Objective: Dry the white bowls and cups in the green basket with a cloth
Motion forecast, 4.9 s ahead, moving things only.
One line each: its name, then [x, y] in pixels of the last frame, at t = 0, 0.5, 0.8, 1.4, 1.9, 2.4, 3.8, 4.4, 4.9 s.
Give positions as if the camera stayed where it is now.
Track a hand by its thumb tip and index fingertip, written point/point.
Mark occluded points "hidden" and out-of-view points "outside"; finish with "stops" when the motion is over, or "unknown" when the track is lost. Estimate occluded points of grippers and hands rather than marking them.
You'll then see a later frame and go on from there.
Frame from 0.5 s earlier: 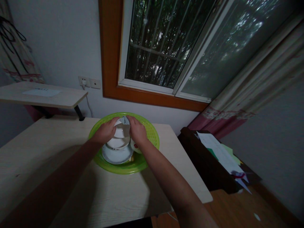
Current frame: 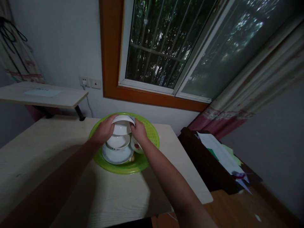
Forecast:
white bowl with patterned rim: [122, 125] [122, 126] [120, 126] [119, 133] [117, 138] stops
white bowl with red flower: [137, 146] [137, 146] [137, 146] [137, 146] [137, 146] [138, 144] [137, 145] [137, 144] [135, 139]
grey cloth: [133, 120] [133, 120] [132, 122] [138, 119] [135, 126] [135, 131] [134, 133] [135, 131] [136, 126]
left hand: [113, 124]/[119, 115] [114, 123]/[119, 117] [111, 122]/[115, 117] [117, 122]/[116, 125] [120, 126]/[114, 131] [118, 126]/[114, 131] [113, 127]/[113, 127] stops
right hand: [132, 124]/[129, 121] [132, 125]/[129, 119] [134, 124]/[129, 116] [141, 122]/[138, 116] [137, 128]/[136, 126] [137, 132]/[135, 131] [137, 137]/[135, 134] [137, 135]/[135, 133] [139, 127]/[133, 125]

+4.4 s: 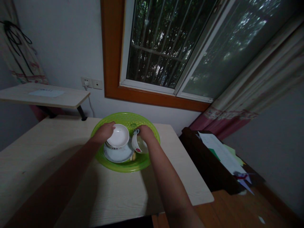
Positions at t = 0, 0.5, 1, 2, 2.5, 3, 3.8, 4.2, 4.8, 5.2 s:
white bowl with red flower: [138, 143] [136, 138] [134, 134] [131, 125] [123, 124] stops
grey cloth: [136, 131] [137, 125] [139, 124] [142, 121] [138, 121] [122, 123] [124, 123] [120, 129] [120, 128] [123, 127]
left hand: [114, 127]/[115, 126] [114, 127]/[115, 126] [115, 127]/[114, 126] [121, 124]/[125, 117] [116, 118]/[117, 116] [116, 118]/[119, 120] [116, 118]/[119, 119] [114, 117]/[116, 118] [117, 119]/[119, 118] [115, 118]/[116, 117]
right hand: [138, 134]/[136, 133] [140, 127]/[134, 125] unknown

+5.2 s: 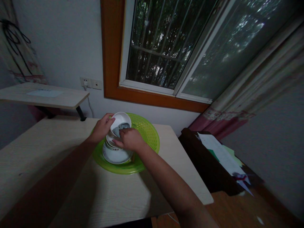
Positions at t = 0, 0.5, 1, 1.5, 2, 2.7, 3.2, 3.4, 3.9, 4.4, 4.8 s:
white bowl with red flower: [121, 125] [121, 124] [120, 123] [120, 126] [119, 124] [120, 126] [117, 120] [118, 120] [123, 125] stops
right hand: [113, 142]/[121, 137] [112, 145]/[117, 136] [119, 138]/[122, 129] [121, 140]/[120, 124] [122, 137]/[124, 118] [120, 139]/[120, 119] [119, 134]/[123, 124] [116, 138]/[118, 129] [112, 143]/[114, 130] [112, 139]/[121, 134] [112, 145]/[113, 130]

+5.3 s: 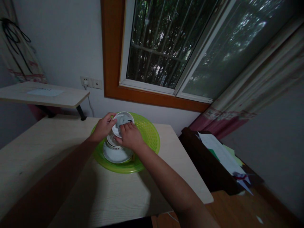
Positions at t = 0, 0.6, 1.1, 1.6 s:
grey cloth: [123, 122] [118, 128] [119, 127] [121, 125]
right hand: [114, 138]/[121, 127] [116, 137]/[117, 136] [117, 136]/[119, 134] [120, 136]/[121, 132]

